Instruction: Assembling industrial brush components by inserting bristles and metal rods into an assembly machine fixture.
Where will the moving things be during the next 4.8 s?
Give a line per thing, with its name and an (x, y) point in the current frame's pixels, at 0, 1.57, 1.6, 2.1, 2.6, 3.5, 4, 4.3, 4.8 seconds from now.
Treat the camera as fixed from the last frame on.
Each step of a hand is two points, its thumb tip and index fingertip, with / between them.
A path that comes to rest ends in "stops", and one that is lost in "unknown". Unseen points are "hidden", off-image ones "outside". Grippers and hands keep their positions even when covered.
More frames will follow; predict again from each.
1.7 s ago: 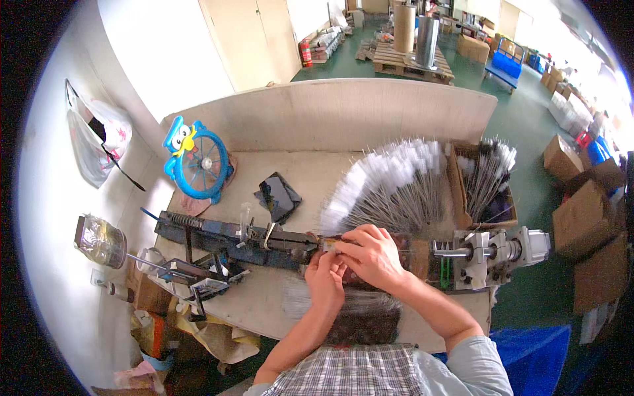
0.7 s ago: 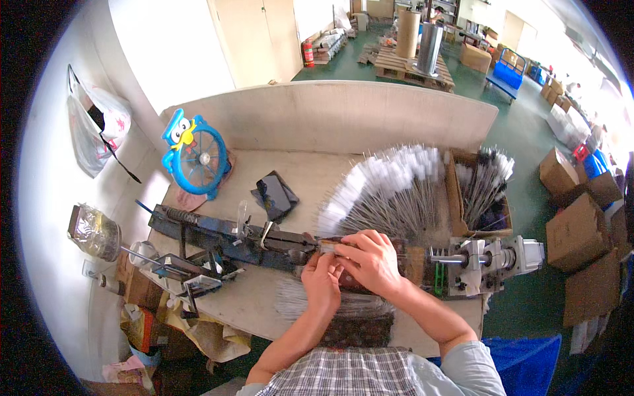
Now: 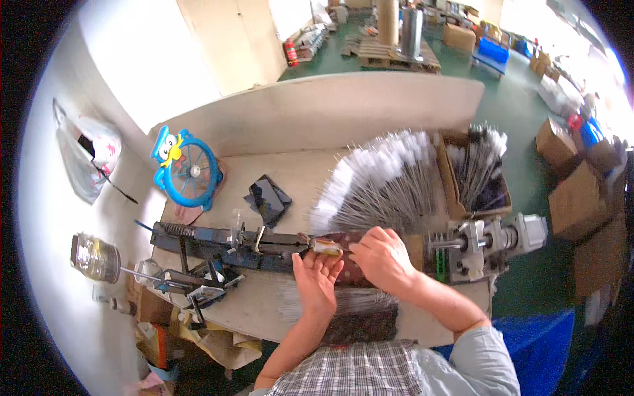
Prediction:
white lever handle: hidden (282, 266) (281, 268) (274, 268) (274, 268) (320, 272) (312, 268) stops
small yellow brass tool: (328, 251) (328, 251) (328, 251) (328, 251) (328, 251) hidden hidden (337, 269) (339, 271)
wire-stem brush with white bristles: (371, 247) (385, 258) (385, 258) (383, 257) hidden hidden hidden hidden hidden
thin metal wire stem: hidden hidden hidden (394, 193) (358, 242) (371, 244) stops
left hand: (294, 254)/(324, 246) (283, 257)/(304, 263) (266, 255)/(288, 263) (403, 257)/(406, 248) (374, 252)/(378, 240) (323, 270)/(317, 281) (327, 275)/(317, 272) (262, 276)/(265, 278) (232, 288)/(238, 288)
right hand: (360, 258)/(361, 256) (397, 292)/(393, 284) (397, 291)/(393, 283) (436, 229)/(425, 218) (394, 250)/(396, 246) (320, 248)/(320, 245) (336, 255)/(332, 246) (342, 276)/(336, 269) (349, 277)/(342, 264)

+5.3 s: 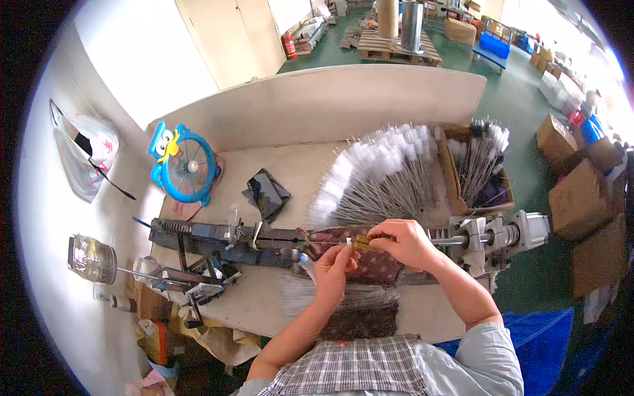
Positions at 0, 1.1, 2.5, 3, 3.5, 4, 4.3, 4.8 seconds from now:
small yellow brass tool: (364, 243) (334, 238) hidden (321, 236) (321, 236) (331, 249) stops
tuft of white bristles: (349, 242) (318, 243) (315, 244) (319, 242) (321, 242) (322, 242) (328, 242) (334, 242)
left hand: (347, 248)/(352, 248) (308, 243)/(329, 242) (304, 248)/(318, 247) (323, 245)/(323, 242) (321, 247)/(322, 243) (323, 246)/(324, 240) (299, 249)/(322, 242) (248, 289)/(253, 284)
right hand: (375, 244)/(373, 234) (332, 243)/(333, 232) (323, 253)/(321, 230) (338, 250)/(333, 237) (336, 250)/(332, 238) (356, 248)/(356, 243) (359, 252)/(358, 246) (375, 288)/(375, 285)

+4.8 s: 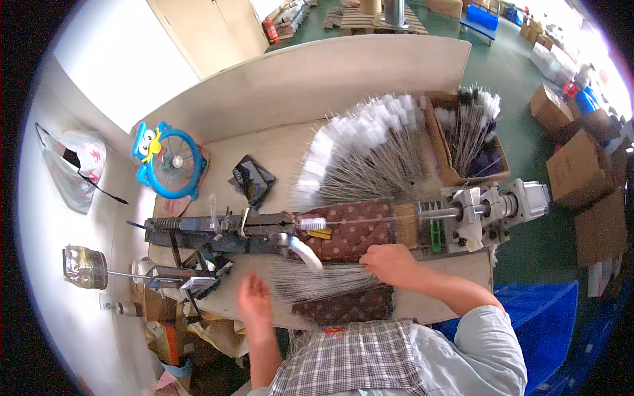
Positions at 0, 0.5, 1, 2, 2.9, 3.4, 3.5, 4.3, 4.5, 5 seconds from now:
white lever handle: (306, 253) (306, 253) (313, 255) (251, 253) (251, 253) (251, 253) (250, 256) (300, 251) (294, 249) (297, 252)
small yellow brass tool: (320, 234) (320, 234) (320, 234) (320, 234) (320, 234) (320, 234) (320, 234) (320, 234) (320, 234) (320, 252)
thin metal wire stem: hidden hidden hidden (409, 179) (337, 216) (358, 218) stops
tuft of white bristles: (313, 224) (313, 224) (313, 224) (331, 225) hidden hidden hidden hidden hidden hidden
left hand: (242, 280)/(247, 274) (188, 308)/(196, 304) (317, 252)/(319, 249) (394, 242)/(393, 229) (359, 214)/(366, 198) (292, 264)/(293, 259) (279, 261)/(283, 256) (318, 252)/(311, 246) (316, 254)/(306, 258) (223, 274)/(232, 274)
right hand: (369, 269)/(368, 265) (368, 266)/(368, 261) (378, 263)/(377, 260) (454, 190)/(445, 181) (403, 223)/(401, 216) (303, 228)/(305, 223) (300, 229)/(303, 225) (335, 256)/(336, 253) (326, 237)/(320, 228) (335, 252)/(331, 244)

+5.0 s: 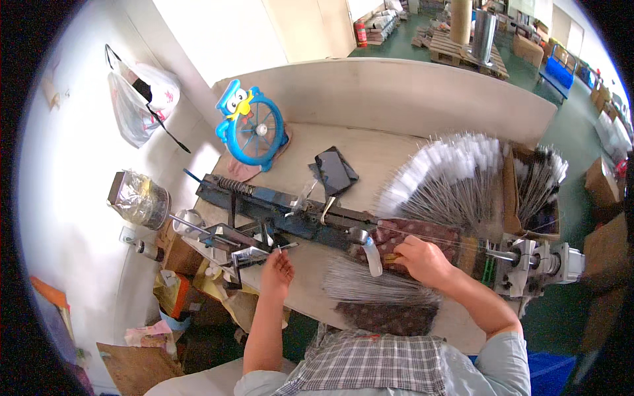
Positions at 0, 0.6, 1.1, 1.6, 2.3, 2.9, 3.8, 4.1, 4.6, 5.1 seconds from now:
small yellow brass tool: (393, 258) (424, 238) (443, 246) (402, 231) (396, 227) (391, 223) (390, 224) (390, 224) (391, 223) (397, 238)
tuft of white bristles: (278, 250) (410, 239) (427, 240) (394, 229) (391, 230) (390, 229) (388, 230) (392, 230) (390, 228) (394, 233)
left hand: (274, 251)/(282, 254) (402, 248)/(407, 251) (423, 247)/(425, 248) (388, 234)/(392, 238) (370, 231)/(383, 229) (383, 233)/(385, 231) (384, 234)/(385, 233) (384, 235)/(384, 234) (384, 232)/(385, 231) (360, 232)/(383, 228)
right hand: (398, 263)/(397, 254) (431, 241)/(432, 230) (441, 247)/(439, 238) (401, 229)/(404, 227) (389, 239)/(395, 220) (397, 242)/(395, 227) (400, 241)/(400, 228) (398, 242)/(400, 227) (399, 242)/(398, 227) (419, 251)/(417, 244)

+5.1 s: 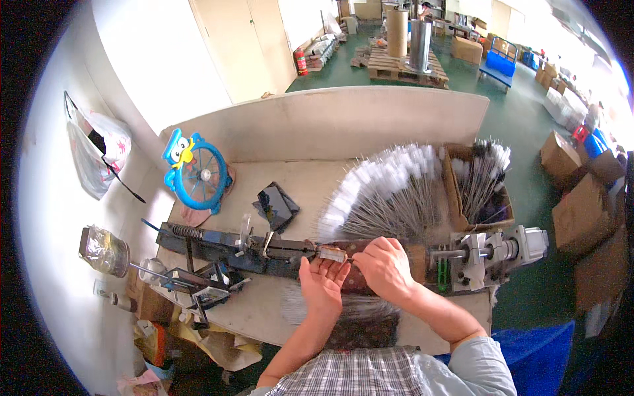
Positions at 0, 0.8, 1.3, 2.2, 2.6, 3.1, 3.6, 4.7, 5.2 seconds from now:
thin metal wire stem: (374, 255) (380, 252) (380, 252) (409, 262) hidden hidden hidden hidden hidden
thin metal wire stem: hidden hidden hidden (394, 221) (400, 233) (357, 254) (379, 252) stops
left hand: (303, 258)/(326, 251) (181, 313)/(192, 313) (262, 303)/(266, 300) (399, 276)/(400, 270) (387, 225)/(386, 222) (326, 281)/(340, 288) (329, 276)/(322, 286) (273, 283)/(269, 279) (281, 291)/(279, 286)
right hand: (362, 266)/(359, 260) (379, 297)/(379, 289) (390, 296)/(388, 289) (438, 240)/(427, 232) (422, 247)/(418, 242) (330, 261)/(334, 257) (325, 254)/(328, 252) (322, 321)/(327, 315) (347, 307)/(345, 304)

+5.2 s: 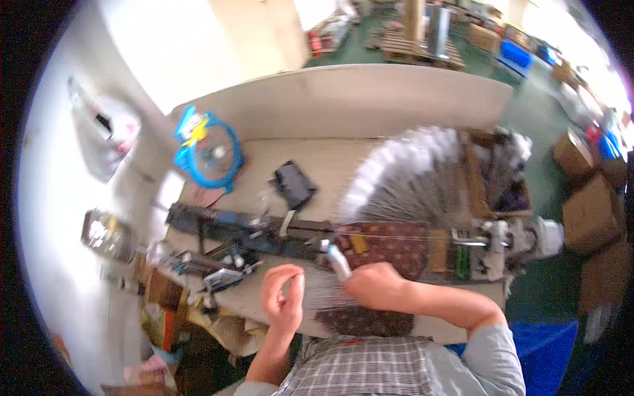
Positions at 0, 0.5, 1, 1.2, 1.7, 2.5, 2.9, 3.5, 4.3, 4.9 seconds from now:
small yellow brass tool: (358, 243) (355, 258) (383, 236) (398, 236) (386, 234) (357, 235) (354, 233) (348, 230) hidden hidden
tuft of white bristles: hidden (252, 272) (280, 272) (356, 255) (347, 234) (347, 236) stops
left hand: (298, 278)/(296, 273) (248, 273)/(258, 276) (276, 277)/(281, 279) (352, 261)/(356, 263) (345, 242)/(349, 243) (327, 240)/(350, 237) (343, 242)/(347, 239) stops
right hand: (363, 294)/(361, 291) (367, 259)/(370, 254) (396, 238)/(394, 230) (407, 237)/(404, 230) (396, 236)/(391, 228) (360, 244)/(363, 227) (357, 247)/(354, 235) (364, 248)/(360, 235) (362, 248)/(360, 235) (362, 247)/(360, 229)

